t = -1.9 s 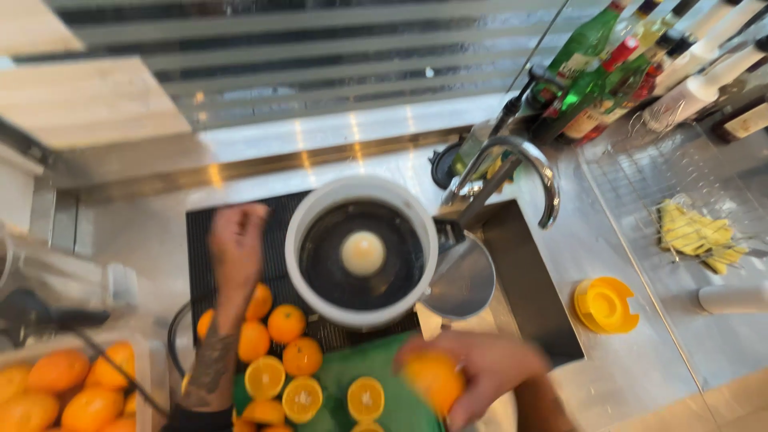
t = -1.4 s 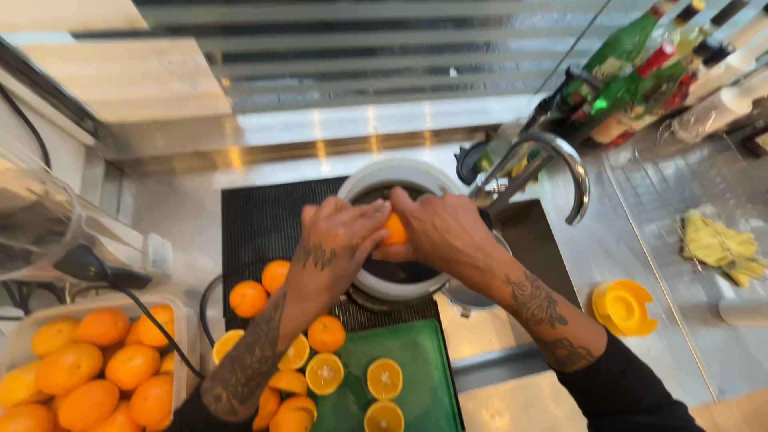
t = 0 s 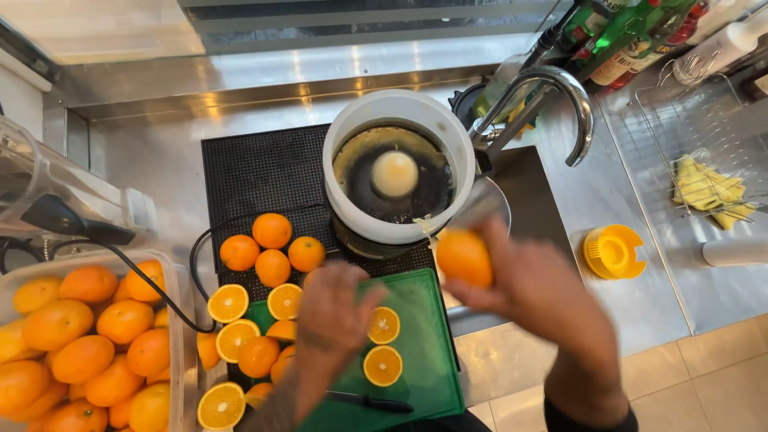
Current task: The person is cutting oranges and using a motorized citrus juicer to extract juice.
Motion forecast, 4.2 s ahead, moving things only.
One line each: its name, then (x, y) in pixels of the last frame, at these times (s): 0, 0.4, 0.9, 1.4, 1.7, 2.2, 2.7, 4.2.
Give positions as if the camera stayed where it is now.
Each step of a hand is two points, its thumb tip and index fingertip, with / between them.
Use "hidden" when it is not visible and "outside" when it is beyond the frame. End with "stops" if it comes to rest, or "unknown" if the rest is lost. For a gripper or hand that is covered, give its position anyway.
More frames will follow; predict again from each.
orange half: (463, 257) (408, 292) (411, 297) (411, 297) (411, 297) (411, 297) (411, 297) hidden
orange half: (383, 324) (389, 315) (426, 242) (382, 160) (389, 164) (383, 163) (424, 266) (409, 286)
orange half: (383, 365) (383, 365) (383, 365) (383, 365) (383, 365) (383, 365) (383, 365) (382, 161)
left hand: (379, 295)/(358, 274) (400, 333)/(376, 300) (438, 270)/(414, 243) (376, 172)/(379, 141) (384, 168)/(385, 146) (380, 163)/(382, 158) (412, 378)/(374, 321) (372, 167)/(375, 145)
right hand: (444, 284)/(473, 228) (411, 323)/(427, 284) (412, 289)/(428, 207) (368, 186)/(400, 147) (379, 194)/(408, 157) (366, 178)/(403, 150) (410, 286)/(439, 259) (371, 192)/(406, 146)

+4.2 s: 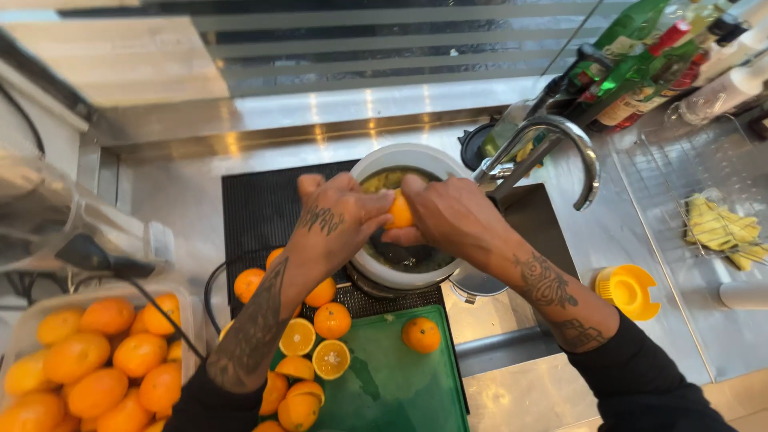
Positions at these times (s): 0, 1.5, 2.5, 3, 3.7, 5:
orange half: (398, 210) (416, 330) (420, 338) stops
orange half: (330, 359) (338, 353) (421, 237) (399, 208) (402, 209) (379, 403)
steel jug: (478, 278) (478, 278) (478, 278) (478, 278) (478, 278) (485, 260)
left hand: (389, 216)/(393, 196) (346, 381)/(323, 339) (400, 279)/(403, 228) (390, 222)/(393, 195) (392, 215)/(394, 214) (313, 362)/(309, 352)
right hand: (387, 240)/(422, 197) (404, 343)/(435, 324) (400, 283)/(426, 219) (383, 229)/(410, 203) (381, 232)/(419, 207) (448, 292)/(443, 287)

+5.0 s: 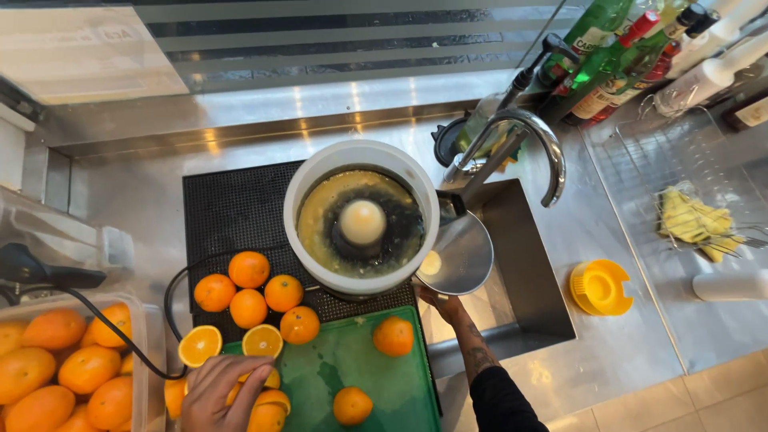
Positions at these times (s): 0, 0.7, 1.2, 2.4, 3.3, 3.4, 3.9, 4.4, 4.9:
orange half: (300, 324) (300, 324) (306, 326) (431, 308) (347, 222) (343, 215) (344, 217) (386, 339) (387, 341)
orange half: hidden hidden hidden (327, 356) (297, 366) (297, 366) (297, 366) (322, 362) (337, 377)
steel jug: (457, 253) (457, 248) (438, 276) stops
left hand: (269, 371)/(265, 360) (267, 362)/(265, 354) (297, 339)/(291, 306) (334, 380)/(320, 339) (346, 218)/(355, 204) (341, 211)/(345, 202) (340, 215)/(347, 209) (329, 396)/(327, 341) (343, 402)/(324, 347)
right hand: (426, 286)/(422, 281) (415, 285)/(418, 274) (441, 346)/(455, 340) (398, 333)/(450, 275) (335, 245)/(367, 195) (332, 249)/(368, 201) (332, 227)/(370, 205) (381, 348)/(408, 327) (326, 423)/(342, 344)

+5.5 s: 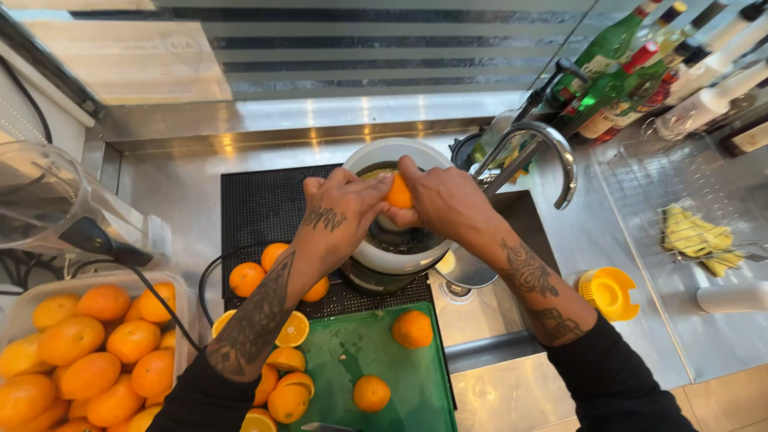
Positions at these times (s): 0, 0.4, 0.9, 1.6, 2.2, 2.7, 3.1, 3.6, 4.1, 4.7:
orange half: (371, 394) (371, 394) (371, 394) (376, 392) (390, 320) (414, 324) (418, 325) stops
orange half: (400, 191) (383, 198) (390, 195) (411, 325) hidden hidden hidden hidden hidden hidden
orange half: (316, 288) (316, 288) (316, 288) (316, 288) (316, 288) (317, 286) (319, 286) (334, 331) (422, 311) (388, 193)
orange half: hidden hidden hidden hidden hidden hidden hidden hidden (338, 342) (345, 358)
left hand: (382, 206)/(389, 177) (377, 208)/(385, 182) (383, 199)/(389, 198) outside/(372, 370) (388, 349)/(378, 296) (325, 310)/(309, 272) (322, 305)/(309, 268) (345, 355)/(330, 304) (359, 353)/(327, 319) (373, 212)/(370, 182)
right hand: (381, 211)/(415, 175) (370, 216)/(397, 189) (377, 215)/(409, 190) (402, 339)/(433, 322) (381, 358)/(400, 291) (411, 341)/(433, 304) (407, 350)/(432, 300) (360, 325)/(350, 313) (392, 321)/(432, 286) (372, 221)/(408, 184)

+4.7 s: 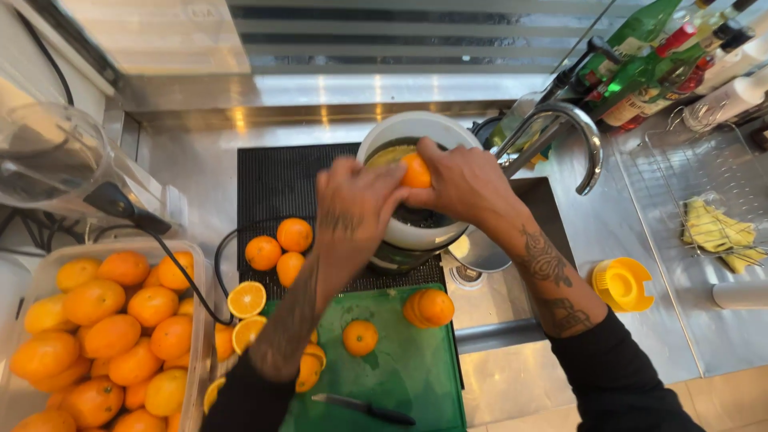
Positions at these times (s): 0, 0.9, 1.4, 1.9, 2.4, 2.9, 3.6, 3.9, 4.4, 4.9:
orange half: (415, 170) (408, 179) (452, 197) (422, 352) (423, 356) (423, 356) (423, 356) (423, 356) (423, 356) hidden
orange half: (360, 337) (360, 337) (360, 337) (367, 338) (433, 222) (417, 183) (417, 186) (411, 182) (441, 356) (423, 355)
orange half: (316, 353) (316, 353) (316, 353) (316, 353) (316, 353) (316, 353) (316, 353) (316, 353) (317, 363) (329, 379)
left hand: (401, 187)/(399, 157) (400, 177)/(398, 184) (392, 207)/(370, 169) (372, 357)/(361, 322) (437, 250)/(445, 229) (410, 187)/(413, 159) (410, 181)/(417, 170) (401, 179)/(415, 169) (345, 364)/(299, 344) (324, 389)/(301, 356)
right hand: (397, 198)/(434, 163) (387, 201)/(424, 173) (428, 212)/(470, 184) (411, 376)/(448, 356) (424, 249)/(454, 213) (402, 205)/(433, 163) (401, 208)/(433, 167) (396, 187)/(429, 173) (426, 371)/(455, 347) (391, 392)/(408, 365)

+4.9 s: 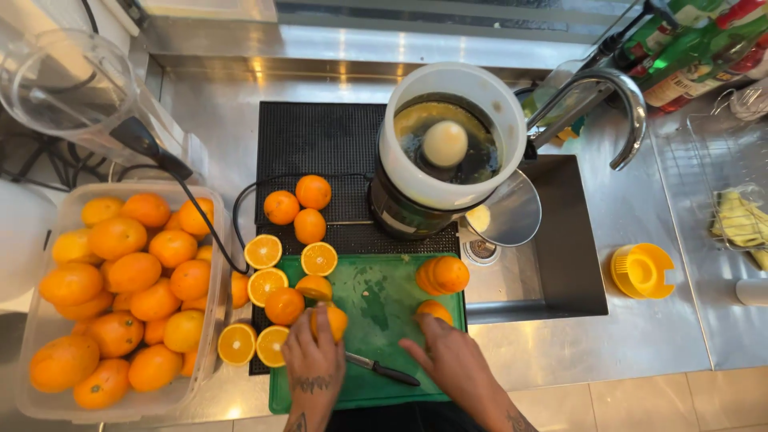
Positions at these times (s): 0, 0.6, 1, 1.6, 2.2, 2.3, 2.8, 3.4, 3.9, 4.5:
orange half: (326, 322) (466, 127) (443, 129) (436, 136) (457, 125) (496, 184) (430, 320) (437, 322) stops
orange half: (342, 329) (353, 348) (353, 348) (353, 348) (353, 348) (353, 348) (365, 343) (456, 141) (442, 127) (437, 131)
left hand: (335, 338)/(316, 304) (433, 159)/(470, 102) (436, 139)/(444, 101) (432, 124)/(441, 116) (435, 150)/(440, 99) (421, 230)/(403, 176) (369, 368)/(368, 323) (429, 164)/(445, 108) (429, 130)/(439, 117) (424, 132)/(435, 134)
right hand: (402, 344)/(420, 321) (442, 152)/(483, 106) (423, 153)/(459, 112) (425, 145)/(457, 118) (438, 139)/(489, 120) (471, 197)/(516, 159) (411, 341)/(453, 325) (437, 177)/(481, 119) (424, 151)/(459, 118) (422, 150)/(458, 123)

